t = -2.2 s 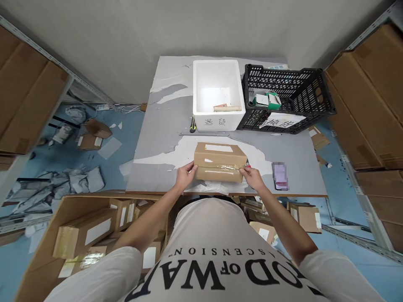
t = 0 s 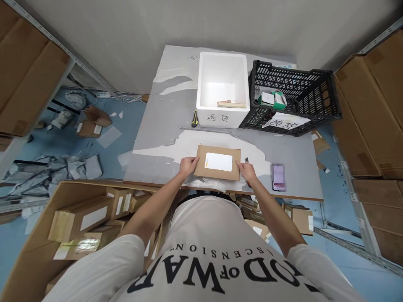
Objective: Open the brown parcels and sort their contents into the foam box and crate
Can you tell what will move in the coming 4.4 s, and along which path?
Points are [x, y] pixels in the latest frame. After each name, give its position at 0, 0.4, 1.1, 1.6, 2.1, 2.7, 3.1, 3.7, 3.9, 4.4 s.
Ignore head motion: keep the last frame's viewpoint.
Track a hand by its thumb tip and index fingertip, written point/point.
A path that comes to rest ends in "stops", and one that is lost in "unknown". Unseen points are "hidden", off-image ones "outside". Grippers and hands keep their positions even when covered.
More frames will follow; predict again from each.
small taped brown cardboard box: [218, 163] [217, 161] [217, 160] [219, 161] [219, 155] [219, 156] [219, 156] [219, 155] [219, 153] [219, 157]
left hand: [198, 157]/[198, 161] [197, 160]/[197, 158] [198, 174]/[199, 171] [198, 157]/[197, 158] [199, 153]/[198, 153] [204, 168]/[201, 156] [208, 175]/[211, 165] [200, 169]/[196, 160] [198, 166]/[199, 162] [200, 151]/[200, 152]
right hand: [236, 161]/[241, 172] [239, 161]/[237, 169] [234, 177]/[233, 174] [239, 160]/[239, 167] [237, 153]/[238, 157] [248, 171]/[253, 168] [246, 177]/[250, 173] [237, 173]/[238, 164] [237, 169]/[235, 169] [239, 151]/[239, 160]

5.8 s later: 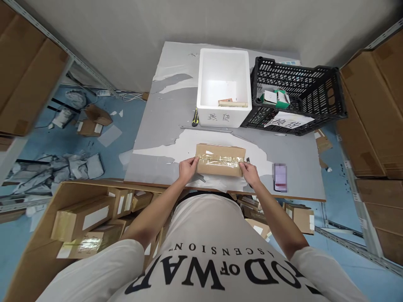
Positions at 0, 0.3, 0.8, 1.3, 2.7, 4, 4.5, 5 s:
red and black utility knife: [251, 171] [251, 171] [250, 170] hidden [248, 156] [256, 165] [259, 163] [257, 174]
left hand: [197, 159]/[197, 159] [199, 154]/[199, 154] [208, 165]/[206, 155] [213, 172]/[214, 161] [211, 171]/[216, 161] [220, 172]/[215, 145] stops
right hand: [240, 163]/[239, 170] [239, 156]/[239, 165] [247, 177]/[252, 173] unknown

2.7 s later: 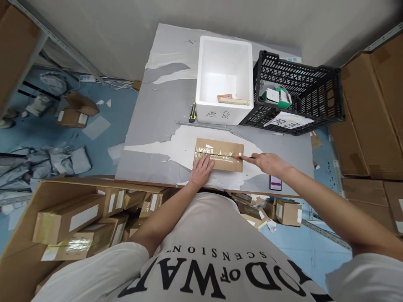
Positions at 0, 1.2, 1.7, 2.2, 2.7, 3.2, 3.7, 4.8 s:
red and black utility knife: [252, 159] [254, 168] [258, 167] [256, 178] [263, 184] [250, 179] [256, 157] [253, 171]
left hand: [210, 170]/[215, 161] [219, 172]/[214, 144] [219, 172]/[215, 145] [219, 172]/[215, 145] [219, 171]/[215, 145] [201, 139]/[201, 136] [198, 152]/[195, 148] [206, 142]/[205, 141]
right hand: [262, 161]/[243, 156] [255, 173]/[255, 162] [260, 174]/[255, 162] [258, 185]/[255, 174] [263, 191]/[265, 179] [252, 178]/[249, 175] [256, 153]/[253, 154] [253, 172]/[250, 169]

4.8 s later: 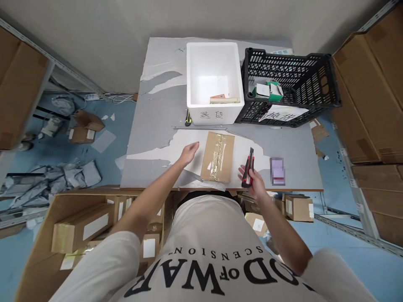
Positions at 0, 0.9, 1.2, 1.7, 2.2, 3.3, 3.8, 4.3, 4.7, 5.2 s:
red and black utility knife: [248, 168] [243, 180] [252, 154] [244, 140] [249, 165] [252, 169] [253, 177] [254, 169] [246, 167] [245, 171]
left hand: [200, 144]/[200, 143] [210, 134]/[211, 135] [192, 147]/[193, 144] [193, 166]/[191, 163] [209, 171]/[205, 141] [211, 172]/[205, 145] [210, 171]/[205, 144] [210, 170]/[205, 146] [214, 178]/[212, 159] [212, 177]/[211, 161]
right hand: [249, 168]/[247, 166] [244, 180]/[242, 177] [252, 156]/[250, 154] [244, 140]/[243, 139] [250, 167]/[250, 157] [253, 174]/[250, 163] [254, 181]/[251, 170] [256, 175]/[256, 165] [245, 175]/[246, 165] [228, 158]/[229, 143]

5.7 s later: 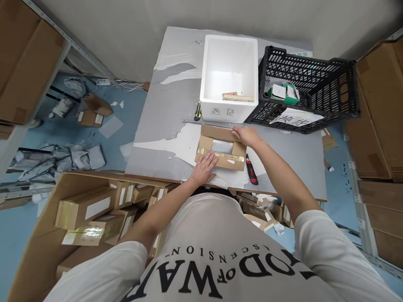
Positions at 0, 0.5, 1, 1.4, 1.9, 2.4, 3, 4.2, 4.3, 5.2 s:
white foam wrap sleeve: [222, 147] [222, 147] [222, 147] [222, 147] [222, 147] [222, 147] hidden [233, 154] [230, 156] [224, 159]
left hand: [215, 175]/[218, 158] [207, 166]/[209, 141] [197, 161]/[207, 141] [214, 160]/[216, 157] [210, 165]/[205, 147] [209, 171]/[200, 141] [209, 169]/[199, 140] [206, 168]/[212, 153] [210, 171]/[214, 157] [211, 167]/[210, 155]
right hand: [233, 133]/[234, 134] [223, 161]/[222, 150] [226, 177]/[219, 170] [225, 162]/[221, 162] [237, 160]/[242, 149] [240, 161]/[246, 147] unknown

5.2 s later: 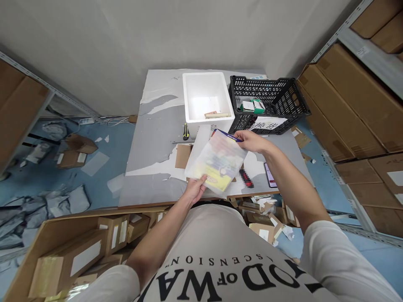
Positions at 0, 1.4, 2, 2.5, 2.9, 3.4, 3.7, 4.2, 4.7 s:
white foam wrap sleeve: [216, 164] [150, 161] [168, 162] stops
yellow and blue cartoon booklet: [221, 160] [231, 143] [218, 150] [219, 157] [221, 153] [213, 155] [213, 160] [219, 157] [213, 157]
left hand: [207, 175]/[204, 166] [142, 167]/[140, 169] [209, 162]/[207, 155] [208, 163]/[207, 154] [225, 176]/[218, 159] [209, 166]/[207, 158] [201, 167]/[204, 159] [200, 162]/[203, 155] [200, 147]/[204, 144]
right hand: [231, 147]/[234, 145] [249, 151]/[250, 151] [236, 166]/[233, 158] [237, 166]/[233, 162] [236, 164]/[233, 159] [210, 188]/[208, 174] [232, 168]/[229, 160] [237, 168]/[232, 162] [225, 171]/[222, 162]

